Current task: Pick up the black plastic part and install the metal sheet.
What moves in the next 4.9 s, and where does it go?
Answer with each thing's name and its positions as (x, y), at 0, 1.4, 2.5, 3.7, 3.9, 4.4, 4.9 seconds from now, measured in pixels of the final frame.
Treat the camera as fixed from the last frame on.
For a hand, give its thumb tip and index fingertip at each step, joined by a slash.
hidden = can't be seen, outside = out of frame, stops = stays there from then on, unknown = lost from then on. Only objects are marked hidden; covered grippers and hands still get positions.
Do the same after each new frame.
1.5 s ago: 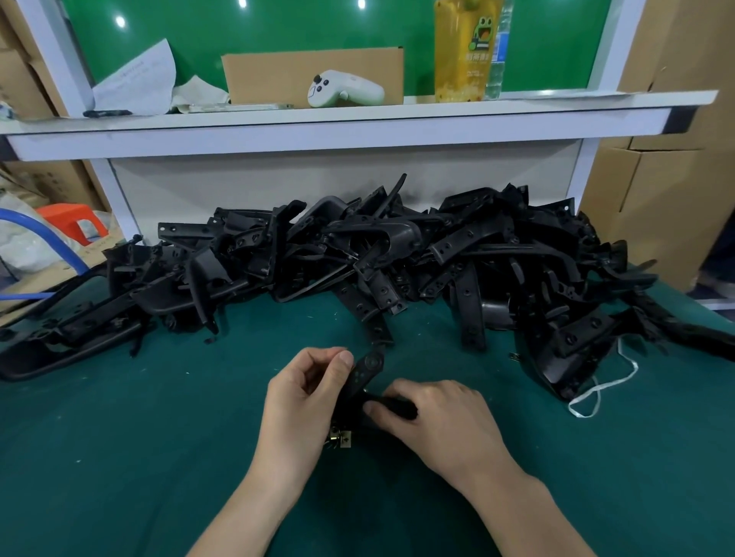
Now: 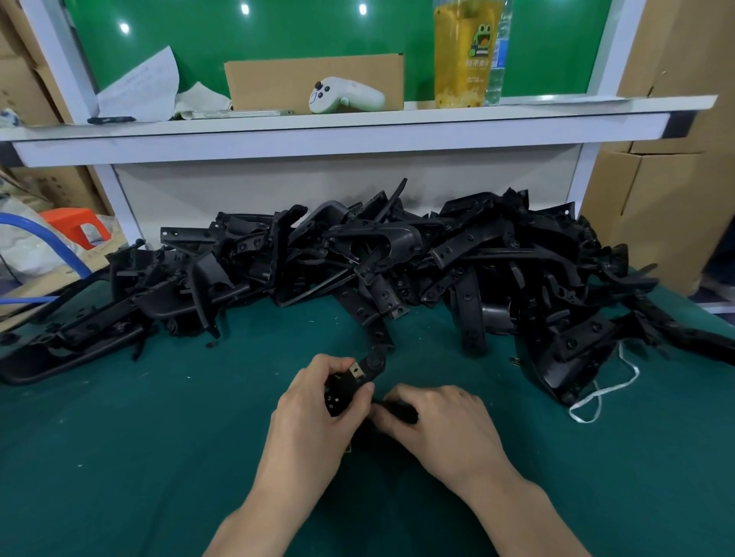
black plastic bracket: (365, 396) (378, 442) (411, 446) (407, 449) (408, 455) (410, 453) (411, 448)
left hand: (369, 390)/(355, 373) (381, 397)/(377, 429) (403, 412)/(426, 433) (403, 412)/(411, 437) (399, 419)/(423, 442) (398, 416)/(413, 446) (395, 420)/(408, 441)
right hand: (367, 413)/(381, 400) (373, 380)/(385, 417) (398, 368)/(397, 411) (381, 374)/(406, 413) (377, 379)/(397, 422) (383, 377)/(403, 418) (384, 375)/(406, 417)

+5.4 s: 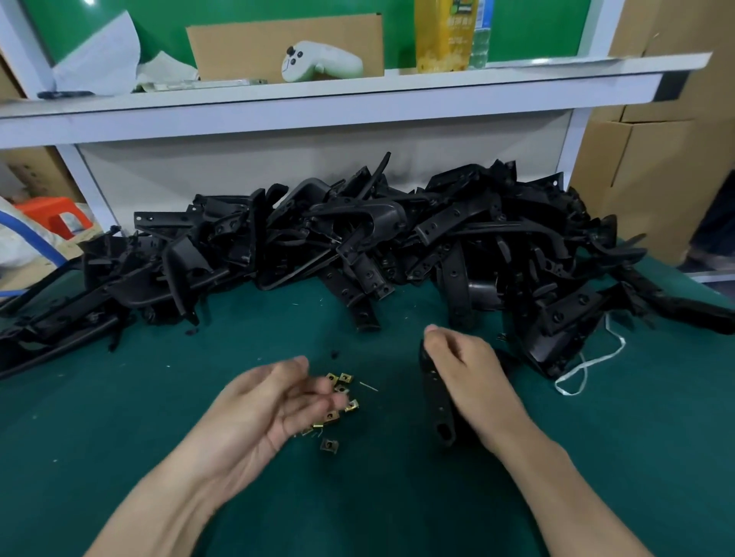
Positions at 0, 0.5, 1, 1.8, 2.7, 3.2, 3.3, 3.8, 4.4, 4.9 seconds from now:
black plastic bracket: (439, 396) (413, 407) (412, 409) (413, 411) (416, 412) (409, 411) (410, 411) (402, 412) (401, 411) (387, 425)
small brass metal clip: hidden (326, 356) (336, 362) (324, 355) (326, 364) (367, 386) (375, 389) (385, 391) (384, 389) (379, 400)
left hand: (312, 363)/(325, 380) (316, 361)/(338, 358) (331, 376)/(344, 354) (316, 363)/(336, 352) (328, 370)/(328, 361) (358, 383)/(372, 380) (368, 388)/(379, 383) (386, 392)/(386, 390) (377, 390)/(401, 385) (373, 395)/(390, 411)
right hand: (424, 329)/(441, 366) (402, 338)/(417, 379) (400, 340)/(417, 381) (396, 341)/(424, 380) (398, 342)/(426, 377) (398, 343)/(418, 383) (399, 343)/(415, 384) (402, 340)/(414, 380) (400, 333)/(402, 376) (381, 338)/(388, 380)

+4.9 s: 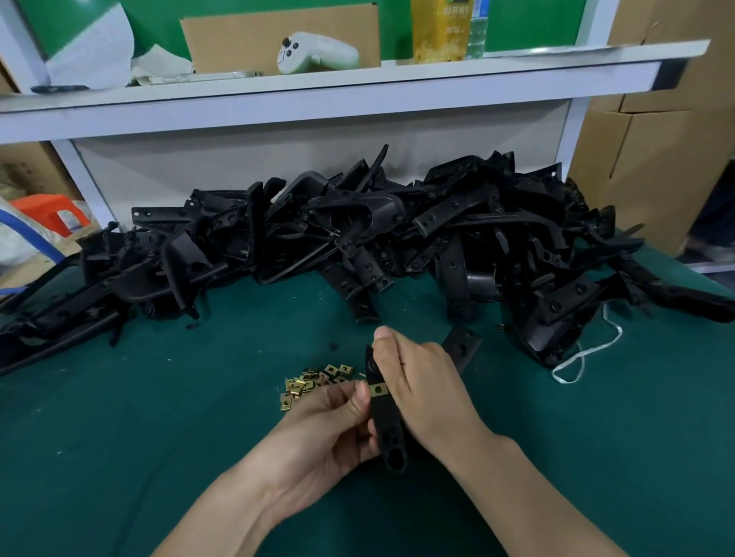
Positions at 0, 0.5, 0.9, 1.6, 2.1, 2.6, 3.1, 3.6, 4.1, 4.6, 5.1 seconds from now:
black plastic bracket: (387, 413) (413, 386) (410, 388) (411, 387) (408, 400) (406, 395) (411, 390) (417, 377) (417, 377) (418, 374) (418, 356)
small brass metal clip: (379, 389) (409, 362) (405, 364) (404, 365) (399, 376) (397, 372) (404, 365) (412, 355) (412, 356) (414, 354) (424, 336)
small brass metal clip: hidden hidden (334, 388) (330, 345) (330, 348) (342, 355) (350, 354) (383, 379) (401, 387) (400, 385) (390, 355)
left hand: (373, 385)/(390, 400) (329, 371)/(318, 335) (352, 383)/(348, 382) (323, 351)/(341, 340) (325, 354)/(351, 352) (341, 361)/(369, 359) (348, 370)/(358, 343) (377, 382)/(390, 370) (394, 396)/(412, 374) (393, 395)/(409, 371) (407, 393)/(390, 341)
right hand: (380, 329)/(387, 370) (420, 317)/(422, 364) (413, 317)/(410, 364) (411, 318)/(415, 368) (401, 327)/(423, 374) (396, 324)/(418, 371) (407, 320)/(419, 366) (423, 314)/(429, 358) (427, 319)/(421, 352) (431, 320)/(422, 348) (459, 307)/(437, 328)

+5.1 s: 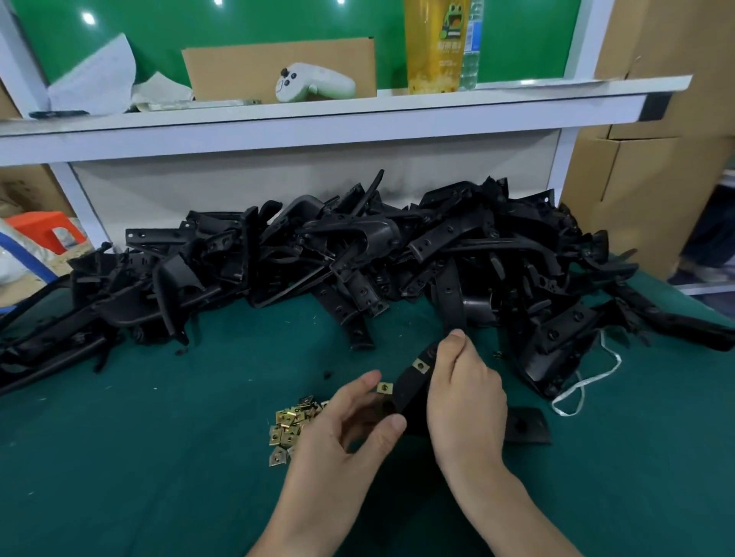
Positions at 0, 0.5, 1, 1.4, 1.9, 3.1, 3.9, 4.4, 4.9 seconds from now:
black plastic bracket: (413, 388) (373, 379) (360, 379) (356, 372) (354, 364) (360, 373) (338, 324) (328, 336) (346, 362)
small brass metal clip: (420, 366) (395, 364) (370, 361) (368, 356) (369, 347) (378, 356) (361, 373) (351, 362) (363, 348)
small brass metal clip: (385, 388) (349, 379) (340, 384) (337, 379) (331, 368) (338, 366) (315, 375) (305, 370) (319, 363)
left hand: (402, 430)/(385, 373) (358, 401)/(357, 365) (352, 407)/(343, 388) (352, 399)/(338, 375) (341, 391)/(339, 359) (344, 388)/(341, 358) (307, 383)/(305, 367) (319, 370)/(305, 355) (325, 375)/(316, 347)
right hand: (456, 337)/(433, 358) (384, 350)/(384, 354) (366, 383)/(377, 353) (360, 377)/(374, 330) (360, 376)/(377, 306) (377, 382)/(362, 350) (371, 380)/(375, 378) (362, 369)/(362, 352) (363, 363)/(371, 333)

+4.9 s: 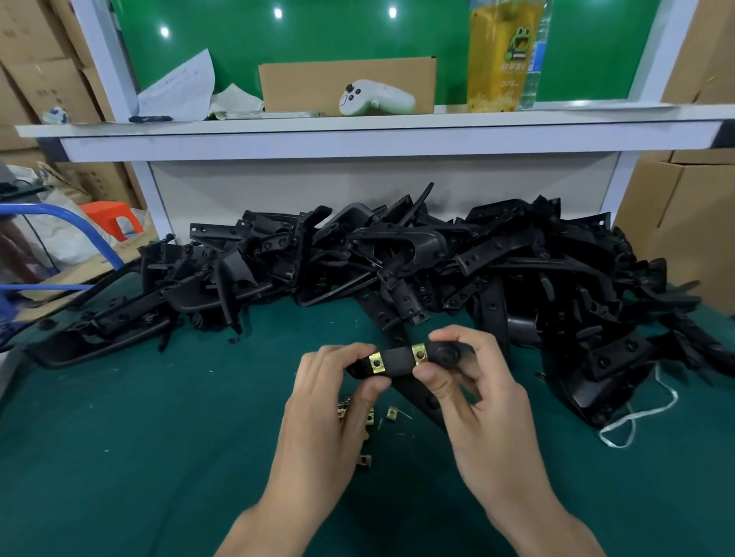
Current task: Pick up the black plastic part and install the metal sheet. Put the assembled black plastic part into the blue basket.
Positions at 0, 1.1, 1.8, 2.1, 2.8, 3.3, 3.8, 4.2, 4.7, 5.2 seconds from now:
black plastic bracket: (402, 365) (393, 359) (455, 391) outside hidden hidden hidden hidden hidden hidden
small brass metal clip: (419, 354) (416, 359) (472, 364) hidden hidden hidden hidden hidden hidden hidden
small brass metal clip: (377, 363) (371, 368) (425, 382) outside hidden hidden hidden hidden hidden hidden
black plastic bracket: (384, 318) (384, 318) (384, 318) (384, 318) (384, 318) (384, 318) (394, 326) (430, 347) (435, 372) (433, 384)
left hand: (381, 375)/(372, 348) (380, 376)/(366, 357) (437, 411)/(417, 389) outside outside (404, 429)/(366, 368) (389, 394)/(393, 388) (374, 386)/(381, 383) (334, 351)/(348, 337) (334, 366)/(342, 353)
right hand: (421, 367)/(430, 340) (421, 377)/(423, 341) (485, 368)/(490, 317) outside outside (453, 392)/(474, 345) (394, 347)/(407, 323) (458, 371)/(454, 357) (435, 379)/(456, 329) (446, 370)/(454, 343)

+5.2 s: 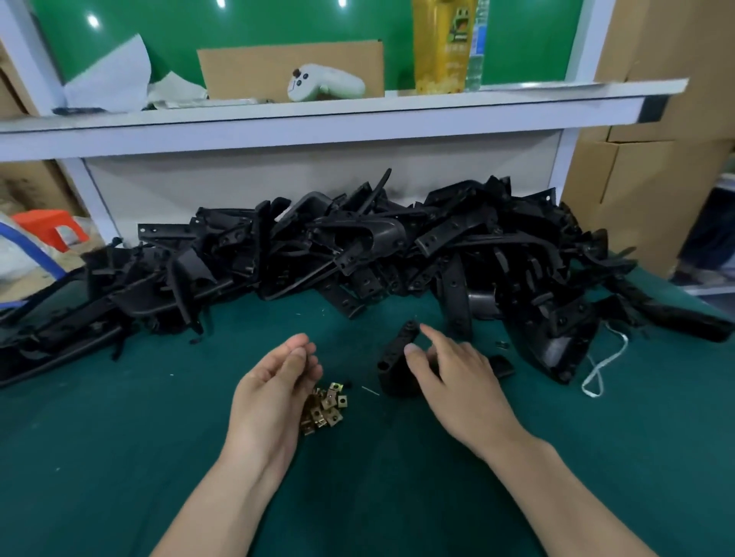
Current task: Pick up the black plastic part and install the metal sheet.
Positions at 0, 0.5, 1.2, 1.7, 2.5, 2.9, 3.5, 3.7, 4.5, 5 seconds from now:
black plastic bracket: (402, 363) (411, 367) (416, 368) (412, 372) (410, 378) (408, 379) (409, 378) (410, 372) (392, 388) (388, 392)
small brass metal clip: hidden hidden (324, 348) (333, 354) (319, 340) (317, 336) (306, 338) (322, 339) (371, 367) (372, 368)
left hand: (300, 354)/(308, 340) (297, 349)/(311, 337) (312, 338)/(328, 342) (321, 336)/(332, 360) (312, 341)/(329, 344) (312, 351)/(317, 330) (307, 344)/(319, 339) (316, 342)/(334, 340) (366, 356)/(372, 375) (367, 360)/(367, 385)
right hand: (411, 346)/(419, 320) (404, 344)/(417, 372) (416, 336)/(426, 377) (413, 343)/(432, 380) (406, 345)/(418, 381) (406, 345)/(423, 383) (408, 347)/(420, 383) (413, 343)/(425, 379) (402, 347)/(405, 377) (397, 353)/(402, 386)

